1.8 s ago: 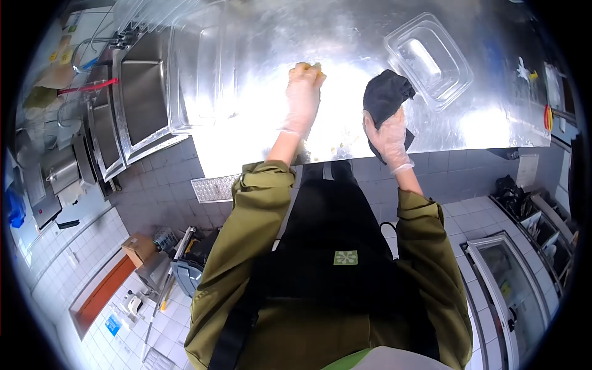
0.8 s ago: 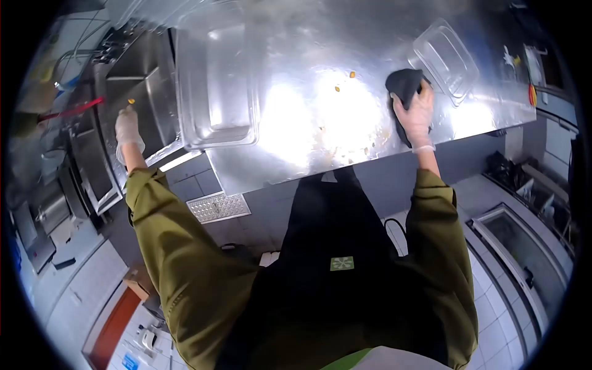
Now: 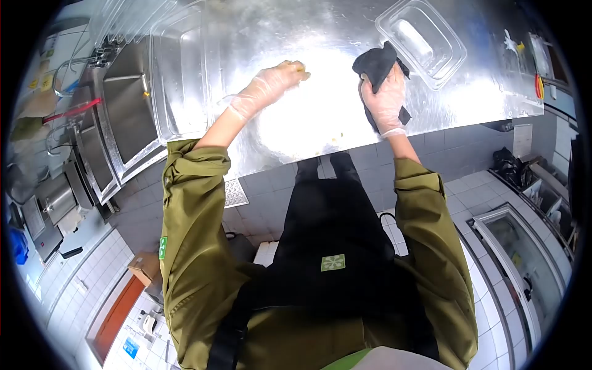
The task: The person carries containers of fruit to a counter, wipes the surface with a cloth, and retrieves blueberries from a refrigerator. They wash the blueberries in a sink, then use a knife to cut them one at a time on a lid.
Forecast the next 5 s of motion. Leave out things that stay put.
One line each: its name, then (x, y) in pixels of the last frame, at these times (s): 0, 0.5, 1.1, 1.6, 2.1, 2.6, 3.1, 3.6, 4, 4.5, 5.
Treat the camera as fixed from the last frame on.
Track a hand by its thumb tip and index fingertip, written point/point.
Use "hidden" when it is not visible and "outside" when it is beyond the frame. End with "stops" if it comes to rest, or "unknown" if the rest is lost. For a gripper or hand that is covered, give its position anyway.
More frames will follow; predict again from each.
dark cleaning cloth: (377, 70) (376, 70) (321, 99) (270, 106) (237, 142) (226, 154) (116, 72) (138, 74) hidden hidden hidden
yellow fruit scrap: (305, 75) (200, 65) (140, 79) (140, 79) (140, 79) (140, 79) hidden hidden hidden hidden hidden
left hand: (295, 82)/(306, 74) (183, 81)/(186, 75) (90, 144)/(94, 136) (88, 163)/(93, 149) (240, 175)/(229, 149) (222, 160)/(214, 149) (117, 78)/(117, 68) (123, 80)/(122, 85) (426, 46)/(393, 39) (563, 119)/(563, 109) unknown
right hand: (366, 78)/(380, 57) (365, 81)/(379, 61) (294, 93)/(317, 87) (261, 134)/(266, 109) (246, 162)/(252, 142) (275, 190)/(272, 176) (249, 176)/(246, 167) (414, 250)/(407, 245) (512, 313)/(516, 307) unknown

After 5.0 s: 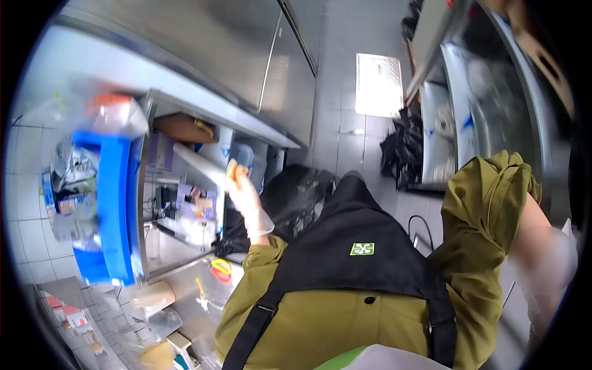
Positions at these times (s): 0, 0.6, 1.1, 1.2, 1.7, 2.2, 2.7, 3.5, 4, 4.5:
left hand: (238, 172)/(233, 164) outside outside outside outside outside outside outside outside outside

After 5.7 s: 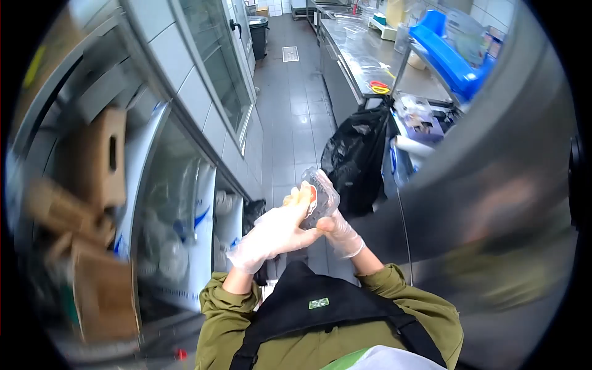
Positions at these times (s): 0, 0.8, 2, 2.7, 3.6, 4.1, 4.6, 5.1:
labelled clear blueberry clamshell: (316, 197) (320, 16) (334, 2) (348, 16) (346, 11) (344, 9) (348, 23) (351, 26)
bunch of blueberries: (316, 208) hidden outside outside outside outside outside (345, 0)
left hand: (321, 230)/(308, 187) (319, 15)/(320, 11) outside (352, 17)/(351, 18) (345, 7)/(349, 8) (341, 5)/(342, 8) (344, 8)/(346, 9) (347, 23)/(347, 24)
right hand: (327, 227)/(317, 175) (317, 22)/(321, 21) (337, 1)/(337, 1) (343, 10)/(347, 9) (341, 7)/(343, 11) (339, 4)/(342, 8) (344, 15)/(345, 20) (341, 17)/(340, 17)

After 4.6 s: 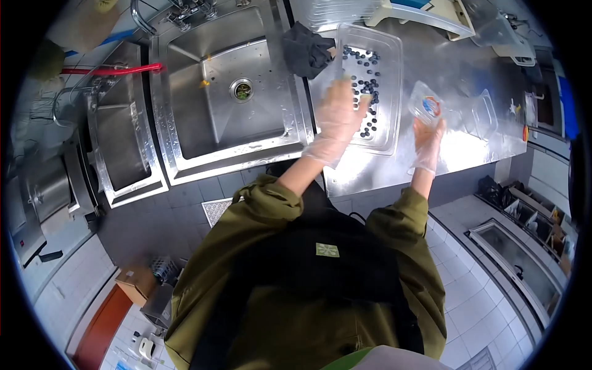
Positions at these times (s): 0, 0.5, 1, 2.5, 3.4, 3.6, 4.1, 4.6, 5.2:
large clear plastic tub: (368, 91) (358, 90) (307, 102) (197, 76) (198, 76) (205, 83) (199, 84) (202, 85) (218, 87)
bunch of blueberries: (364, 91) (337, 87) (276, 80) (187, 71) (180, 77) (183, 79) (184, 79) (193, 88) (207, 62)
left hand: (368, 99)/(353, 84) (230, 85)/(230, 87) (214, 75)/(215, 76) (193, 39)/(193, 28) (157, 106)/(158, 97) (155, 108)/(156, 99) (162, 105)/(162, 96) (204, 26)/(207, 29) (216, 20)/(218, 21)
right hand: (439, 121)/(427, 117) (382, 118)/(387, 124) (336, 136)/(342, 141) (221, 83)/(223, 83) (222, 83)/(223, 81) (227, 83)/(227, 81) (222, 84)/(224, 83) (222, 90)/(223, 90) (239, 93)/(241, 93)

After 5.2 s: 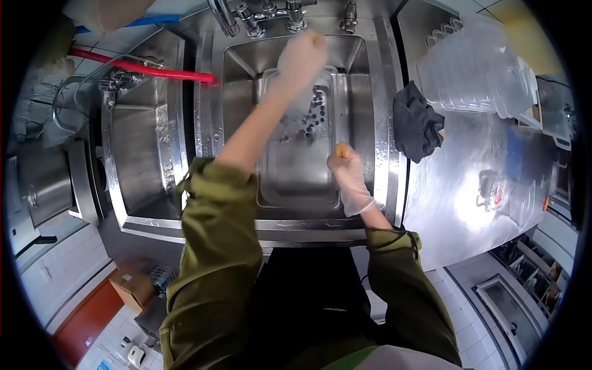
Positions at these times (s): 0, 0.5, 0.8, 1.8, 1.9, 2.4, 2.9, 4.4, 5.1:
large clear plastic tub: (301, 139) (293, 145) (291, 150) (309, 176) (308, 179) (309, 181) (314, 182) (338, 186) (347, 185)
bunch of blueberries: (310, 113) (295, 118) (288, 114) (308, 135) (309, 138) (305, 152) (301, 128) (317, 131) (324, 128)
left hand: (324, 44)/(320, 45) (313, 115)/(306, 108) (314, 128)/(318, 120) (314, 124)/(311, 108) (312, 125)/(312, 109) (308, 135)/(318, 122) (325, 155)/(326, 140) (350, 139)/(328, 112) (360, 139)/(335, 111)
right hand: (330, 158)/(333, 160) (329, 167)/(334, 167) (330, 168)/(337, 174) (349, 198)/(355, 201) (348, 199)/(354, 204) (349, 202)/(357, 208) (354, 204)/(362, 211) (377, 213)/(382, 222) (389, 219)/(388, 228)

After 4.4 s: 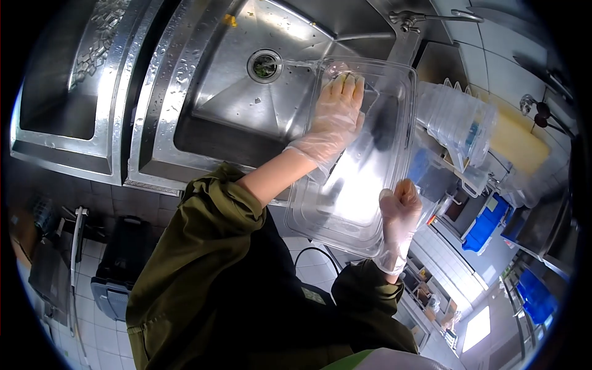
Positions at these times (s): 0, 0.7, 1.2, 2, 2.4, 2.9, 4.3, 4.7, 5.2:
large clear plastic tub: (353, 155) (365, 159) (370, 161) (371, 161) (372, 161) (371, 163) (368, 159) (380, 191) (369, 224)
bunch of blueberries: (350, 91) (360, 94) (363, 94) (361, 91) (365, 90) (371, 91) hidden hidden (398, 197)
left hand: (361, 112)/(359, 78) (372, 118)/(369, 83) (378, 119)/(374, 83) (379, 114)/(374, 79) (384, 116)/(380, 81) (389, 117)/(387, 86) (392, 123)/(385, 91) (391, 139)/(405, 123) (392, 232)/(394, 232)
right hand: (389, 195)/(399, 205) (402, 204)/(409, 213) (406, 207)/(414, 215) (408, 208)/(412, 216) (410, 211)/(411, 217) (403, 215)/(406, 220) (359, 213)/(362, 211) (395, 232)/(401, 244) (360, 253)/(362, 249)

